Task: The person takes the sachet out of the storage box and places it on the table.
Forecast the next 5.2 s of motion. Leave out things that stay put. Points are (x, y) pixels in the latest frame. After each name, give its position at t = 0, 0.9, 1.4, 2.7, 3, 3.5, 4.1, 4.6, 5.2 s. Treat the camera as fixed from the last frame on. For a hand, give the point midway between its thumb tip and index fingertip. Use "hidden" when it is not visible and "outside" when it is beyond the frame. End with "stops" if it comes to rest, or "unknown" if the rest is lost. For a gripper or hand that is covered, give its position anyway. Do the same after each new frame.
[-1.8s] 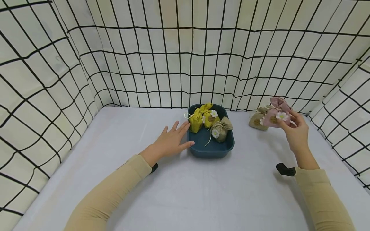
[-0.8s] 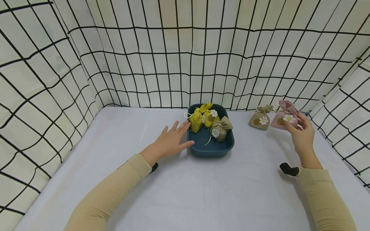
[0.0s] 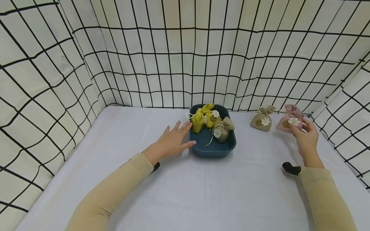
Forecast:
right hand: (286, 120) (282, 121) (283, 123) (284, 124) (287, 126) (292, 122) (286, 115) (275, 113) (259, 114)

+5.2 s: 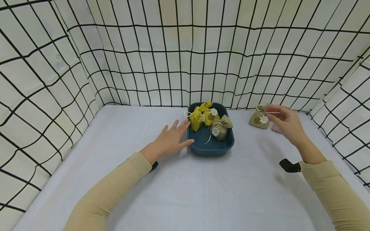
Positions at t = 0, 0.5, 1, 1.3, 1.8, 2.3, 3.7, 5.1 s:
beige sachet with white flower: (221, 128) (221, 128) (221, 128) (221, 128) (221, 128) (221, 128) (219, 128) (213, 128)
right hand: (258, 113) (241, 118) (231, 120) (228, 120) (222, 122) (220, 121) (215, 117) (209, 119)

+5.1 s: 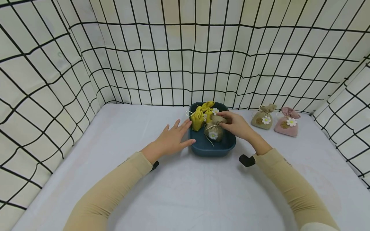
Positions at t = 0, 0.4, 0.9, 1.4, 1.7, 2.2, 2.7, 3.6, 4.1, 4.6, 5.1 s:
beige sachet with white flower: (215, 128) (214, 128) (214, 128) (211, 128) (210, 128) (207, 129) (206, 128) (210, 126) (215, 121) (221, 119) (227, 119)
right hand: (210, 119) (212, 123) (210, 127) (207, 126) (206, 128) (202, 128) (202, 128) (207, 123) (213, 118) (220, 116) (226, 116)

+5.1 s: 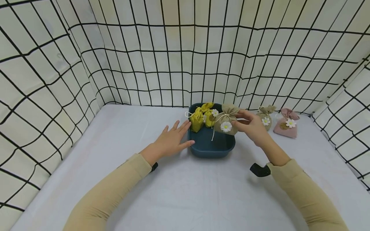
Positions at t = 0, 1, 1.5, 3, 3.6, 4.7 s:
beige sachet with white flower: (226, 120) (246, 116) (257, 116) (289, 116) (305, 119) (319, 128)
right hand: (225, 117) (244, 113) (255, 115) (290, 115) (305, 117) (317, 126)

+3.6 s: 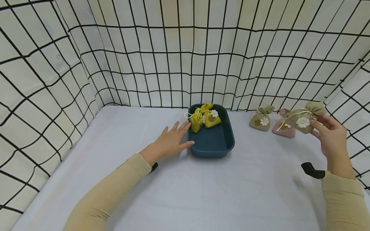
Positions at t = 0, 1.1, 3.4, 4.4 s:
beige sachet with white flower: (304, 119) (317, 127) (312, 133) (312, 133)
right hand: (303, 117) (315, 126) (314, 132) (318, 117)

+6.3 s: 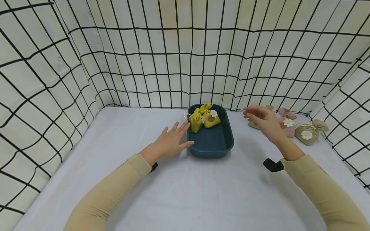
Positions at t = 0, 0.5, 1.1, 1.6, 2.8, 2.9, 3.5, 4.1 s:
right hand: (238, 112) (225, 108) (215, 101) (209, 98) (193, 113) (192, 113) (191, 118) (192, 120)

